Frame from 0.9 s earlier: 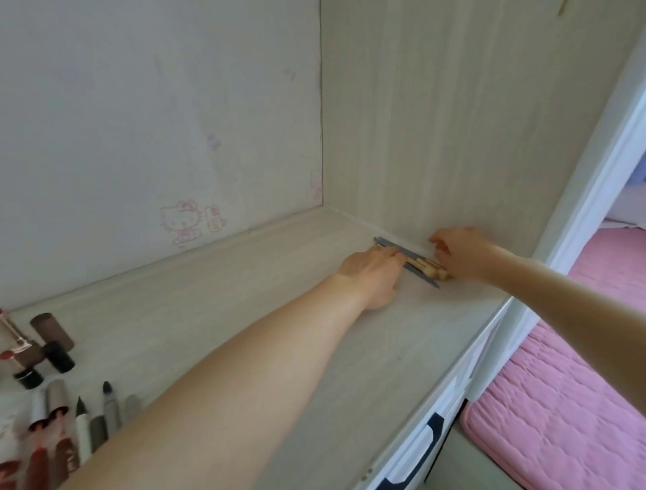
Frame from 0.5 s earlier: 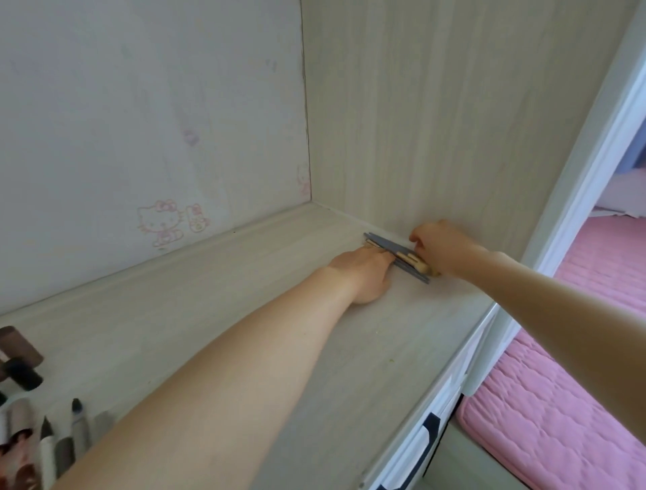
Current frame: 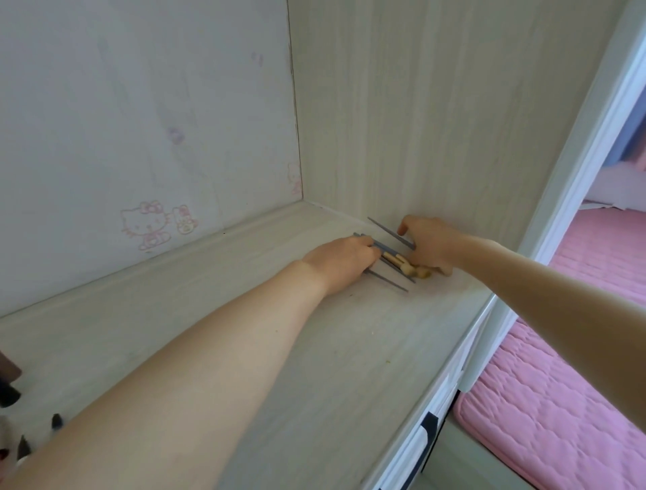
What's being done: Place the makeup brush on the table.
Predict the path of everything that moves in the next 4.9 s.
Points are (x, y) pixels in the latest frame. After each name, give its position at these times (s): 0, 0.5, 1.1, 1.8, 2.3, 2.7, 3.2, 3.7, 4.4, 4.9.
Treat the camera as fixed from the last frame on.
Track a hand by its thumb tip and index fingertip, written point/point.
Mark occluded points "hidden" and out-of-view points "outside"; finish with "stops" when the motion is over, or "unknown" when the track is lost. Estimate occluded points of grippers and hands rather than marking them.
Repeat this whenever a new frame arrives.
bunch of thick gray-handled makeup brushes: (402, 254) (400, 249) (400, 247) (372, 250) (247, 294) outside hidden hidden hidden hidden
pair of thin gray-handled makeup brushes: (374, 274) (382, 263) (366, 268) (307, 278) (76, 367) hidden hidden hidden hidden hidden
left hand: (359, 257)/(368, 258) (365, 259)/(388, 255) (353, 260)/(361, 265) (311, 275)/(308, 275) (107, 347)/(131, 336) unknown
right hand: (406, 252)/(400, 234) (390, 249)/(398, 245) (392, 246)/(408, 254) (365, 252)/(379, 257) (261, 273)/(254, 290) outside outside outside outside unknown

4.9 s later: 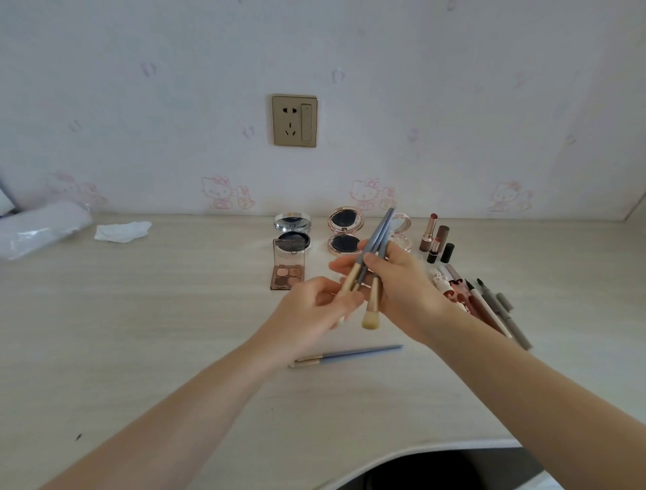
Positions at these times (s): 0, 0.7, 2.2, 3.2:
bunch of thick gray-handled makeup brushes: (369, 267) (363, 273) (352, 321) (355, 321)
pair of thin gray-handled makeup brushes: (346, 355) (346, 355) (343, 351) (351, 338)
left hand: (363, 293)/(354, 295) (350, 309)/(360, 313) (334, 352)/(346, 313) (327, 338)/(334, 301)
right hand: (365, 254)/(354, 249) (370, 253)/(364, 247) (372, 336)/(361, 304) (390, 336)/(375, 300)

